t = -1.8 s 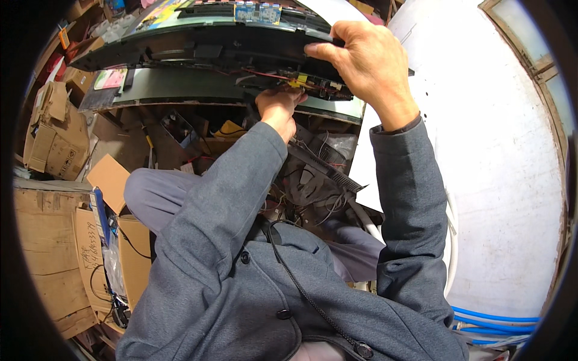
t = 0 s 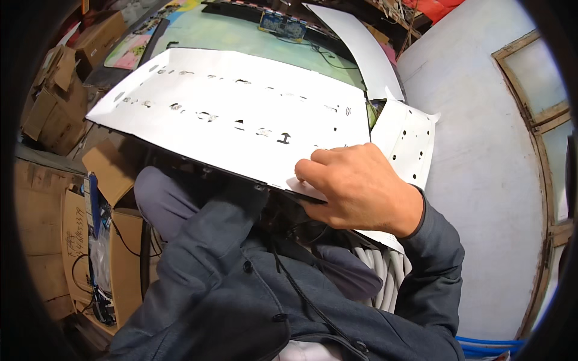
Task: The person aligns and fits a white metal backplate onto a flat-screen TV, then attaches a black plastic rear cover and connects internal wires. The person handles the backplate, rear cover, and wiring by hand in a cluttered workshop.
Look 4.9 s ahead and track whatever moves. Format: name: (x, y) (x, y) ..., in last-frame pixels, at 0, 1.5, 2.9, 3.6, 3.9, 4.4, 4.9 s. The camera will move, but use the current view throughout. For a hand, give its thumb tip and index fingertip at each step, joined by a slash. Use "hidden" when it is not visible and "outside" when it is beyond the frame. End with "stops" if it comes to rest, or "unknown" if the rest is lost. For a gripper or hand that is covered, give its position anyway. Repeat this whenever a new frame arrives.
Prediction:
TV backplate with white lining and black back: (239, 113) (289, 66) (295, 67) (296, 70) (296, 73) (294, 73) (292, 76)
left hand: (277, 129)/(287, 126) (302, 124)/(301, 120) (299, 122)/(298, 119) (292, 126)/(296, 121) (294, 126)/(297, 122) (299, 126)/(297, 122) (293, 128)/(294, 125)
right hand: (312, 199)/(320, 180) (353, 147)/(356, 119) (346, 149)/(351, 121) (349, 151)/(353, 121) (349, 151)/(354, 124) (349, 148)/(354, 121) (346, 155)/(352, 124)

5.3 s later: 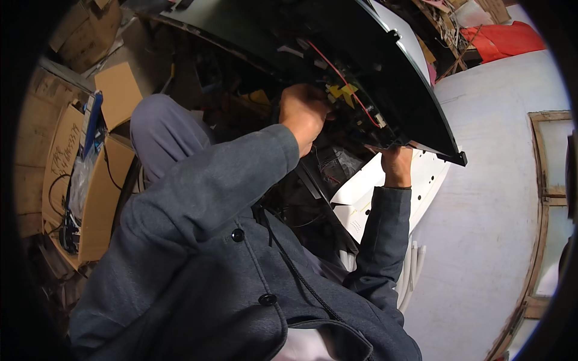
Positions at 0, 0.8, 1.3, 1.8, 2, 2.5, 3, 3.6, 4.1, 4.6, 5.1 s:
TV backplate with white lining and black back: (338, 49) (336, 52) (324, 66) (301, 72) (292, 73) (271, 75) (274, 81) (271, 55) (271, 59) (264, 59) (249, 61)
left hand: (328, 104)/(329, 100) (321, 107)/(326, 100) (309, 108)/(314, 99) (287, 99)/(300, 96) (282, 98)/(297, 97) (262, 89)/(281, 89) (265, 99)/(276, 105) (278, 89)/(297, 91) (280, 91)/(297, 93) (273, 91)/(295, 93) (277, 113)/(287, 107)
right hand: (375, 138)/(382, 118) (360, 150)/(379, 121) (349, 151)/(363, 128) (352, 148)/(353, 134) (351, 149)/(349, 135) (343, 150)/(343, 136) (337, 152)/(340, 138) (351, 137)/(347, 128) (351, 135)/(343, 129) (344, 139)/(340, 126) (338, 141)/(336, 130)

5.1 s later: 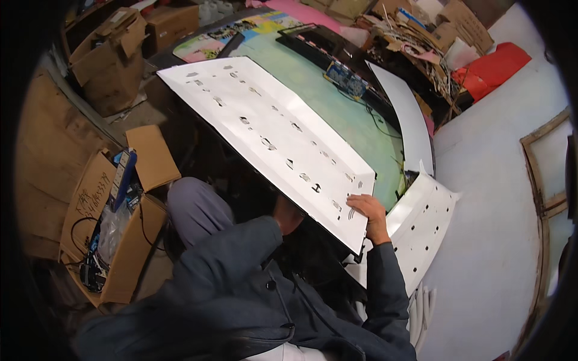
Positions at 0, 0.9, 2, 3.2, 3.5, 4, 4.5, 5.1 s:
TV backplate with white lining and black back: (275, 143) (293, 124) (294, 138) (302, 138) (309, 141) (314, 146) stops
white reflector sheet with round holes: (413, 233) (413, 233) (413, 233) (433, 238) (443, 256) (433, 249) (442, 242) (424, 231)
left hand: (301, 190)/(308, 184) (325, 163)/(337, 160) (279, 191)/(281, 183) (291, 196)/(292, 196) (285, 193)/(287, 193) (276, 190)/(279, 191) (275, 191)/(278, 190) (278, 189)/(282, 194)
right hand: (353, 213)/(350, 203) (376, 190)/(369, 184) (363, 191)/(361, 185) (416, 272)/(424, 258) (434, 275)/(449, 274) (424, 261)/(437, 259) (412, 270)/(421, 268) (349, 275)/(357, 250)

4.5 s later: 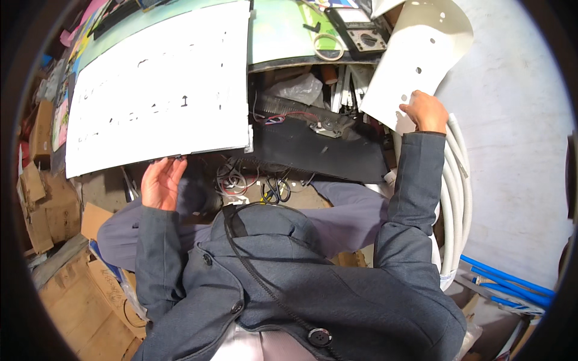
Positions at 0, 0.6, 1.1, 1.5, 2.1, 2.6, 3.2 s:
TV backplate with white lining and black back: (158, 83) (148, 91) (135, 90) (130, 93) (136, 89) (136, 88) (132, 93)
white reflector sheet with round holes: (420, 52) (378, 50) (378, 50) (362, 20) outside outside outside
left hand: (163, 158)/(167, 154) (162, 156)/(168, 155) (167, 157)/(172, 155) (170, 155)/(173, 155) (172, 155)/(174, 152) (180, 151)/(181, 145) (194, 134)/(199, 127)
right hand: (404, 106)/(415, 97) (318, 164)/(309, 126) (302, 151)/(307, 124) (375, 100)/(378, 69) (473, 59)/(472, 60) (478, 62)/(486, 65) unknown

